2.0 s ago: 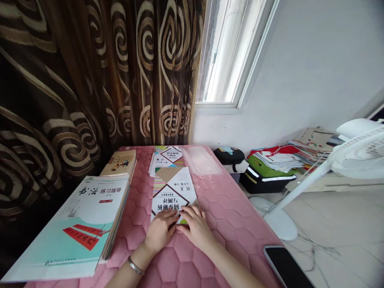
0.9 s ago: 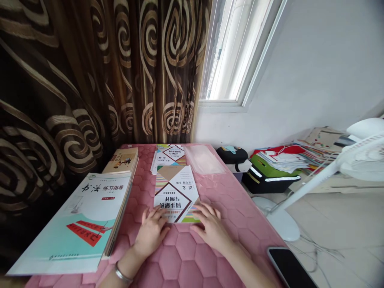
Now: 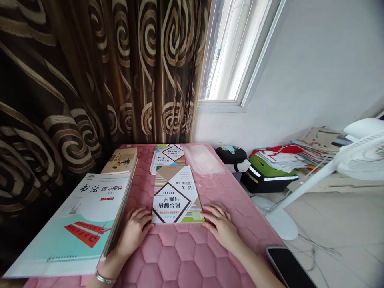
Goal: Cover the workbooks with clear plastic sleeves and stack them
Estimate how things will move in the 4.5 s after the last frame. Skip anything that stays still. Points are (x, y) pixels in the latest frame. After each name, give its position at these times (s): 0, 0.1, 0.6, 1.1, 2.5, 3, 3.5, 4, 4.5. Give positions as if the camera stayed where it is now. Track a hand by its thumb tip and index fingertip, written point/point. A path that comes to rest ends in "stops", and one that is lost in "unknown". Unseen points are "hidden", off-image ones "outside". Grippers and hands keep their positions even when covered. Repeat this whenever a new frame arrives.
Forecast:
white and tan Chinese workbook: (176, 192) (176, 192) (176, 192) (175, 192) (171, 213) (171, 209) (180, 192) (179, 194) (177, 195)
left hand: (151, 222)/(154, 217) (151, 222)/(155, 217) (154, 223)/(157, 219) (169, 223)/(173, 218) (156, 232)/(154, 222) (168, 248)/(172, 238) (156, 214)/(162, 210) (153, 214)/(159, 207) (173, 219)/(178, 214)
right hand: (204, 221)/(200, 215) (204, 221)/(199, 215) (200, 223)/(197, 215) (188, 222)/(187, 216) (199, 196)/(197, 198) (189, 185)/(194, 187) (204, 186)/(204, 193) (203, 192)/(205, 198) (200, 196)/(200, 193)

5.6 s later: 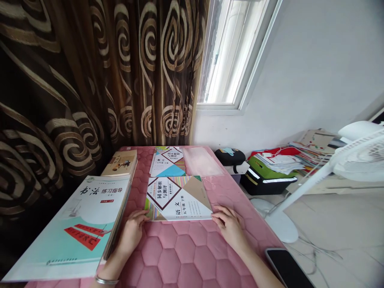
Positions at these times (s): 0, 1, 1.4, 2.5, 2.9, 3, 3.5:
white and tan Chinese workbook: (178, 197) (178, 197) (177, 197) (167, 228) (174, 216) (175, 206) (177, 205)
left hand: (142, 218)/(150, 222) (143, 218)/(148, 220) (158, 220)/(165, 218) (139, 229)/(147, 224) (152, 208)/(149, 209) (153, 198)/(149, 196) (154, 194)/(150, 192)
right hand: (214, 217)/(211, 218) (213, 217)/(205, 216) (214, 217)/(207, 216) (183, 218)/(187, 222) unknown

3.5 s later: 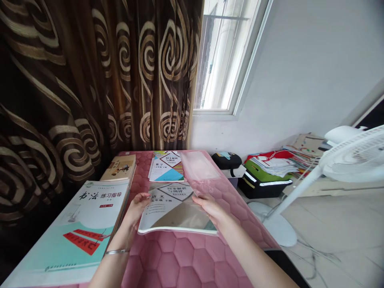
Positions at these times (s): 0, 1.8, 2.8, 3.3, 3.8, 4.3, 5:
white and tan Chinese workbook: (175, 207) (177, 211) (82, 230) (84, 230) (87, 228) (85, 220) (85, 220)
left hand: (153, 197)/(149, 195) (152, 200)/(155, 201) (52, 222)/(62, 215) (57, 227)/(63, 229) (56, 222)/(60, 221) (156, 221)/(163, 214) (161, 211)/(162, 202)
right hand: (190, 196)/(191, 200) (196, 196)/(194, 202) (116, 212)/(115, 217) (116, 213)/(117, 215) (115, 216)/(116, 215) (195, 206)/(189, 206) (198, 188)/(193, 182)

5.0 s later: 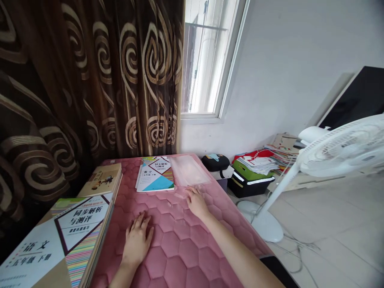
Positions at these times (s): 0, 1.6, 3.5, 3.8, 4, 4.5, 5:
clear plastic sleeve: (189, 170) (188, 228) (172, 238) (178, 239) (178, 239) (173, 240) (165, 235)
right hand: (188, 197)/(184, 191) outside (211, 220)/(207, 210) (220, 225)/(211, 218) (220, 224)/(211, 218) (221, 224)/(210, 217) (199, 223)/(197, 217)

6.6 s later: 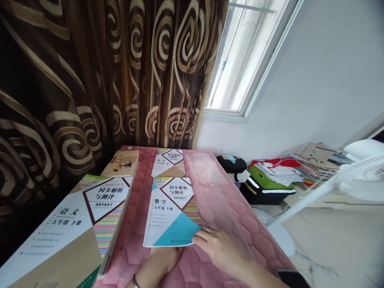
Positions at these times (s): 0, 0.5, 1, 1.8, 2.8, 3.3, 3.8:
white and blue math workbook: (173, 210) (174, 210) (200, 209) (215, 224) (214, 226) (216, 228) (216, 229)
right hand: (199, 244)/(192, 247) (191, 201)/(190, 208) (219, 202)/(213, 203) (233, 217)/(234, 223) (236, 221)/(243, 225) stops

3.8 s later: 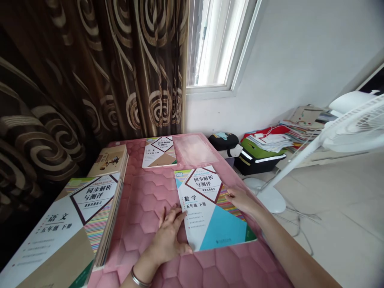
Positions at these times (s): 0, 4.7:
white and blue math workbook: (208, 206) (175, 229)
left hand: (193, 251)/(187, 212) (161, 276)/(166, 242)
right hand: (225, 195)/(232, 198) (191, 262)/(181, 253)

